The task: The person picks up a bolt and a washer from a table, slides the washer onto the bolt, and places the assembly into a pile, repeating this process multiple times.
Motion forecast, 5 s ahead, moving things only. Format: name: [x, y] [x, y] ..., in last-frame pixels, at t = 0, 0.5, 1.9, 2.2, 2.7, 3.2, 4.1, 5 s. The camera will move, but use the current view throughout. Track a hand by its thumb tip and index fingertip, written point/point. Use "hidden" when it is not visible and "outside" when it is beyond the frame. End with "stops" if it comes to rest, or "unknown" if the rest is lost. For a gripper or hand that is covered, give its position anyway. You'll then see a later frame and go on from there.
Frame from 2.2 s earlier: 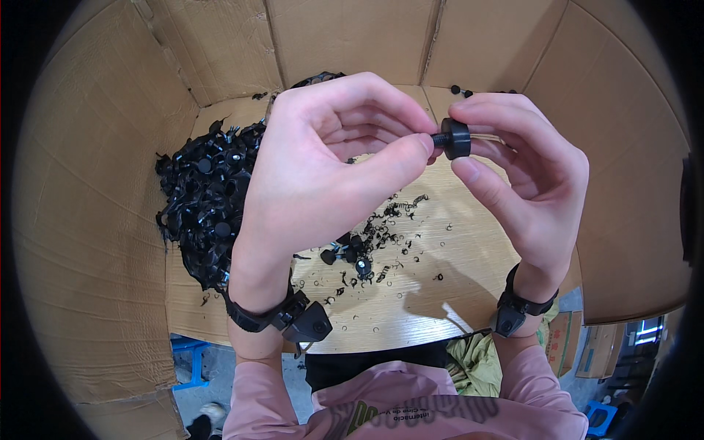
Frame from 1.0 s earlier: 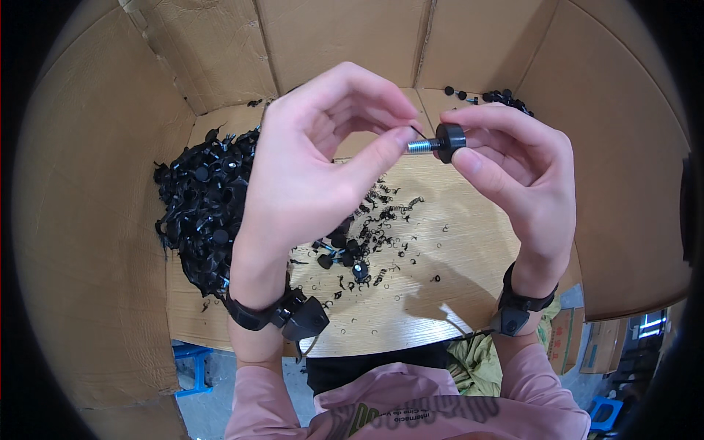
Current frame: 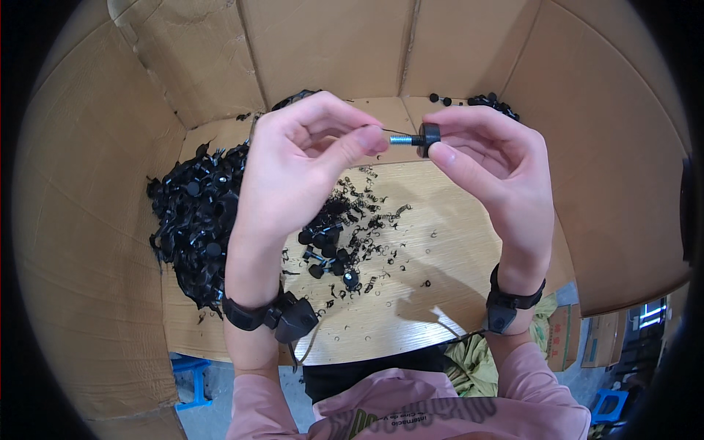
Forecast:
bolt with black rubber head: [421, 140] [467, 108] [432, 129] [521, 103] hidden hidden hidden hidden
bolt with black rubber head: [351, 279] [351, 279] [351, 279] [351, 279] [351, 279] [344, 250] [424, 147] [413, 162]
left hand: [375, 132]/[372, 125] [199, 85]/[210, 76] [383, 161]/[385, 154] [312, 138]/[308, 131] [307, 135]/[300, 133] [351, 149]/[339, 141] [381, 145]/[385, 119] [364, 162]/[377, 141]
right hand: [440, 149]/[435, 120] [477, 124]/[480, 96] [442, 142]/[444, 104] [520, 126]/[500, 89] [431, 173]/[428, 144] [355, 257]/[351, 249] [419, 176]/[440, 111] [418, 196]/[427, 136]

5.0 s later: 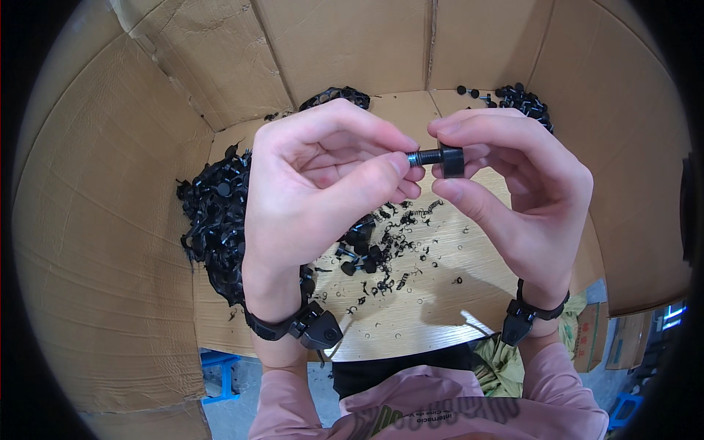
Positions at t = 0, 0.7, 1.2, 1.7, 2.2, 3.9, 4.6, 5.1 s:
bolt with black rubber head: [441, 158] [450, 148] [439, 152] [437, 154] [440, 155] [452, 138] [457, 133] [509, 95]
left hand: [392, 159]/[404, 138] [387, 148]/[399, 116] [392, 161]/[406, 135] [396, 167]/[402, 140] [383, 141]/[401, 127] [395, 124]/[357, 94] [391, 129]/[408, 115] [210, 101]/[208, 93]
right hand: [448, 193]/[455, 131] [454, 181]/[461, 118] [450, 191]/[459, 151] [450, 192]/[455, 159] [449, 192]/[453, 157] [461, 165]/[464, 118] [469, 157]/[471, 110] [515, 116]/[518, 81]

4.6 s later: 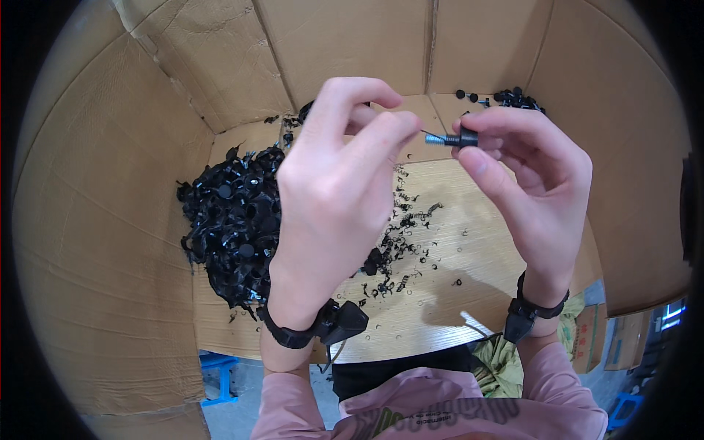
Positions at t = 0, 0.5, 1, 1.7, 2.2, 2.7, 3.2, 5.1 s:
bolt with black rubber head: [458, 139] [508, 101] [460, 121] [473, 140] [489, 97] [455, 121] [444, 128] hidden
left hand: [394, 134]/[410, 121] [216, 103]/[213, 96] [425, 145]/[424, 113] [341, 107]/[342, 96] [251, 101]/[261, 76] [437, 147]/[431, 116] [408, 131]/[398, 127] [383, 282]/[387, 269]
right hand: [469, 161]/[471, 116] [513, 121]/[516, 88] [469, 149]/[480, 95] [490, 149]/[492, 106] [494, 122]/[507, 83] [461, 156]/[479, 117] [450, 158]/[467, 112] unknown

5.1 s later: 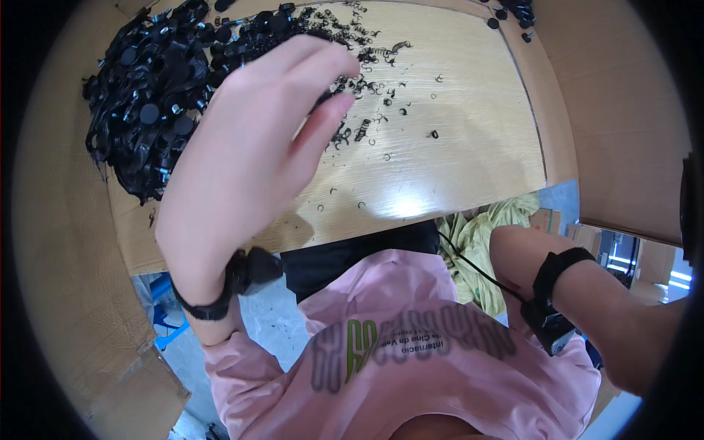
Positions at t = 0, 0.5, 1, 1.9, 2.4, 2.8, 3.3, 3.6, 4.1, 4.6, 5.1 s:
bolt with black rubber head: hidden hidden hidden [303, 105] [332, 60] [364, 29] [352, 48] [352, 52] [346, 56] [346, 58] [349, 53]
left hand: [319, 109]/[324, 88] [312, 411]/[292, 355] outside/[231, 428] [295, 121]/[283, 110] [320, 70]/[315, 59] [339, 44]/[342, 27] [328, 62]/[335, 44] [325, 65]/[333, 50] [325, 70]/[331, 53] [327, 68]/[329, 56] [327, 64]/[328, 43]

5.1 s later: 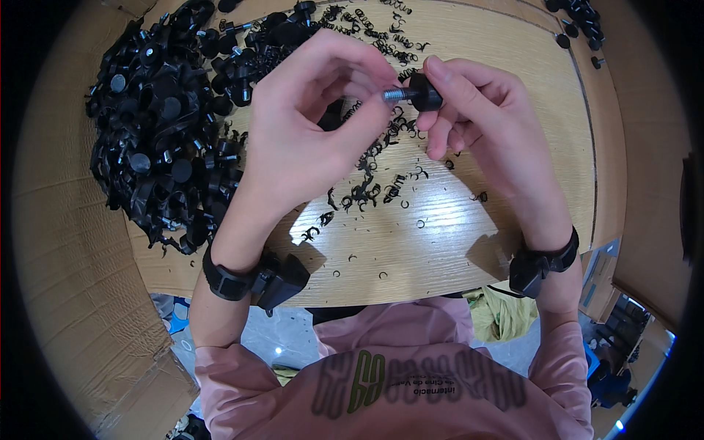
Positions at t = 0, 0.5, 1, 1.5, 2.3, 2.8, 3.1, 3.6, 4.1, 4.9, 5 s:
bolt with black rubber head: [417, 93] [421, 65] [426, 60] [408, 79] [435, 56] [415, 87] [439, 71] [442, 71] [428, 57] [433, 62] [437, 61]
left hand: [384, 101]/[386, 72] [369, 87]/[371, 64] [384, 86]/[366, 52] [362, 81]/[376, 70] [382, 81]/[381, 53] [372, 76]/[374, 60] [323, 46]/[326, 42] [265, 26]/[276, 24] [402, 100]/[398, 74] [387, 94]/[392, 84] [370, 83]/[378, 74]
right hand: [441, 73]/[411, 82] [439, 75]/[424, 47] [437, 75]/[431, 44] [422, 95]/[418, 64] [456, 66]/[445, 38] [436, 91]/[421, 66] [466, 74]/[457, 44] [470, 76]/[462, 38] [441, 81]/[449, 42] [450, 76]/[440, 48] [466, 68]/[446, 45]

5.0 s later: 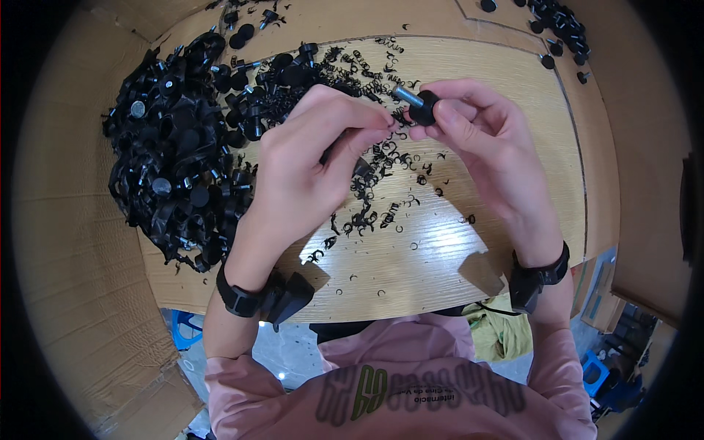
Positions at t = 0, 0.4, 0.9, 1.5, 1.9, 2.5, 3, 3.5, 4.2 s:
bolt with black rubber head: [360, 168] [360, 168] [360, 168] [357, 167] [355, 166] [381, 139] [399, 127] [403, 127] [391, 137]
left hand: [364, 126]/[371, 118] [325, 87]/[319, 79] [318, 103]/[316, 94] [358, 167]/[365, 141] [355, 169]/[351, 147] [388, 145]/[387, 110] [385, 143]/[386, 114] [382, 143]/[384, 116] [376, 150]/[376, 130]
right hand: [445, 109]/[428, 89] [521, 57]/[527, 39] unknown

